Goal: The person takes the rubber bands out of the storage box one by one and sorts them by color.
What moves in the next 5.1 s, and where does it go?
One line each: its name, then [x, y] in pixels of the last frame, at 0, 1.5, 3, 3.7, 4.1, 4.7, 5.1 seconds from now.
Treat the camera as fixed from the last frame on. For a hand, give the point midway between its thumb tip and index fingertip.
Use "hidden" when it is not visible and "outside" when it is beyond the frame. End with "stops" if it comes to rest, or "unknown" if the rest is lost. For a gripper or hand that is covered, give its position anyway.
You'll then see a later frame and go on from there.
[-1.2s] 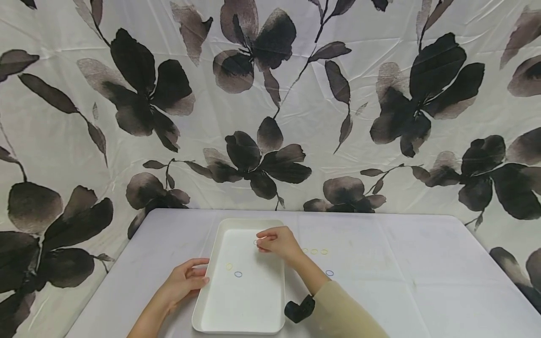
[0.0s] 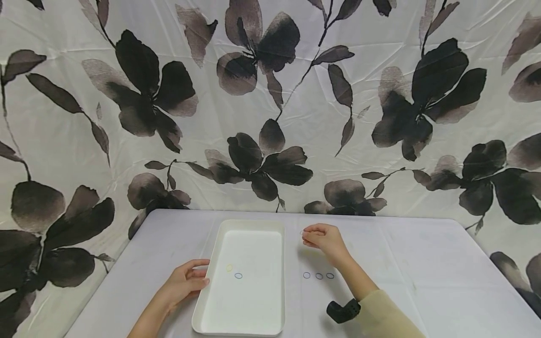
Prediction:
blue rubber band: [302, 238] [330, 261] [337, 275] stops
right hand: [295, 231] [322, 255] [327, 272] [327, 262] [313, 248] [284, 241] [268, 245]

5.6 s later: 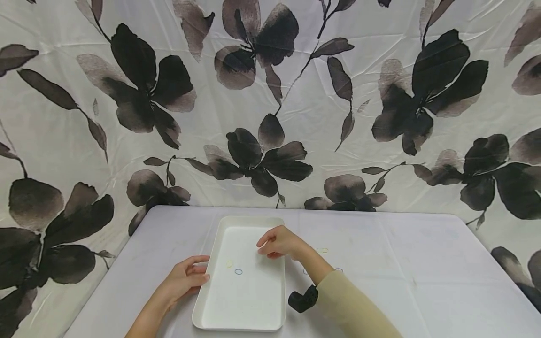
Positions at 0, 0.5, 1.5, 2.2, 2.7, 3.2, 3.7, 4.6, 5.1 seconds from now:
blue rubber band: [238, 271] [238, 271] [237, 272] [240, 272] [244, 266] [251, 262] [259, 257] [282, 255] [301, 256]
right hand: [251, 248] [238, 258] [232, 271] [236, 270] [240, 263] [245, 261] [253, 256] [275, 252] [294, 254]

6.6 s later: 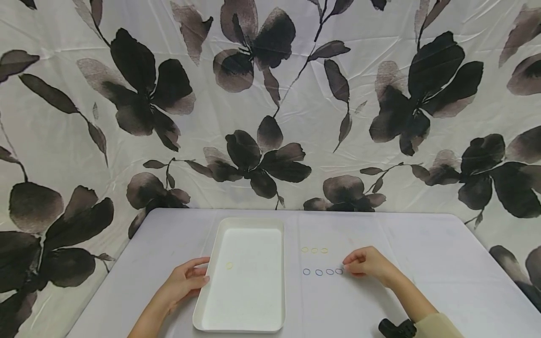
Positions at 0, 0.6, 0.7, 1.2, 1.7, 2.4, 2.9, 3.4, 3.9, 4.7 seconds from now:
right hand: [335, 265] [337, 270] [338, 270] [340, 264] [327, 248] [295, 235] [274, 240] [258, 244] [245, 252] [226, 263]

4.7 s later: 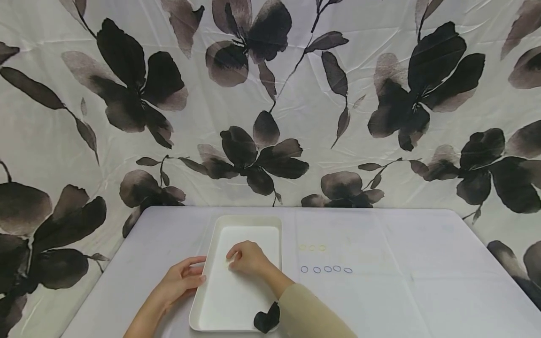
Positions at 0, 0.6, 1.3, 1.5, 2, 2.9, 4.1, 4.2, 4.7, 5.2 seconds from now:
yellow rubber band: [227, 265] [227, 266] [234, 261] [237, 257] [243, 254] [272, 247] [318, 245] [321, 245] [330, 248] [331, 248]
right hand: [222, 262] [223, 267] [230, 261] [231, 258] [237, 254] [265, 245] [310, 242] [313, 242] [322, 246] [322, 246]

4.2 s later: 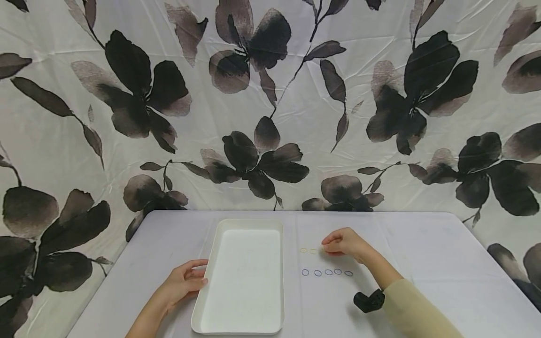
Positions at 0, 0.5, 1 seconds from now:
yellow rubber band: [321, 248] [330, 251] [332, 251]

